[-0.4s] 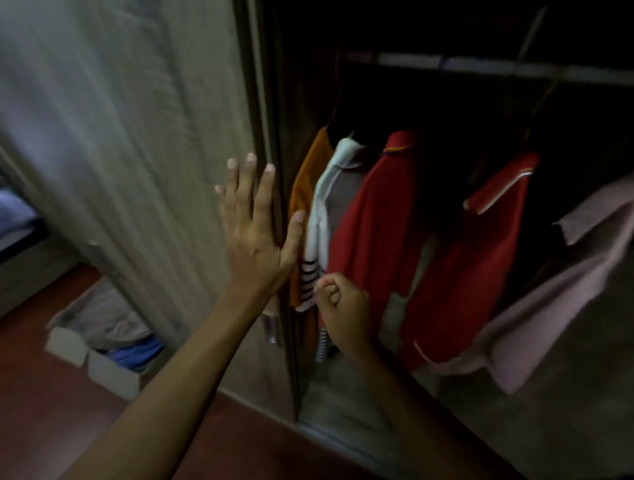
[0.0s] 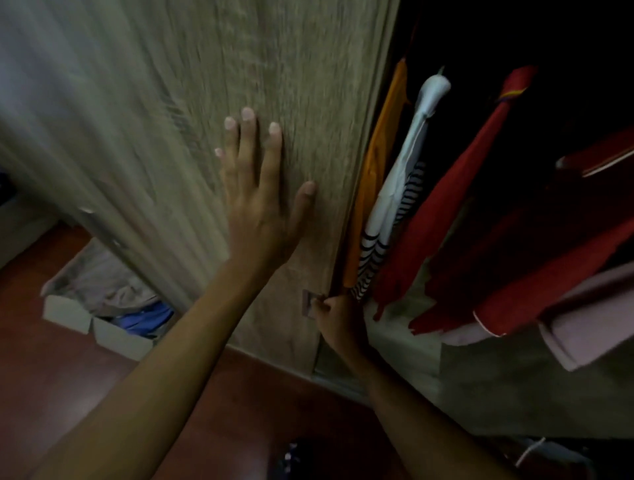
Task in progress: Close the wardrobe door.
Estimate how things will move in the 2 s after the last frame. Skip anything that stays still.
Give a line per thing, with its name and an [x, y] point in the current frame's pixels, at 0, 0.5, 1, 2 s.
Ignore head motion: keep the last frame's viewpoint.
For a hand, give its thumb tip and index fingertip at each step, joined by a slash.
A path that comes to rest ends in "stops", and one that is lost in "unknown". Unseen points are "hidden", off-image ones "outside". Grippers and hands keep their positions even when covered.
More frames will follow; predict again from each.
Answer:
wooden sliding wardrobe door: [203, 173] [216, 177] [346, 224] outside
left hand: [306, 173]/[264, 126] [326, 181]/[284, 133] [458, 235]/[428, 174] outside
right hand: [314, 299]/[324, 322] [322, 304]/[329, 323] [418, 339]/[418, 362] [609, 404]/[599, 419]

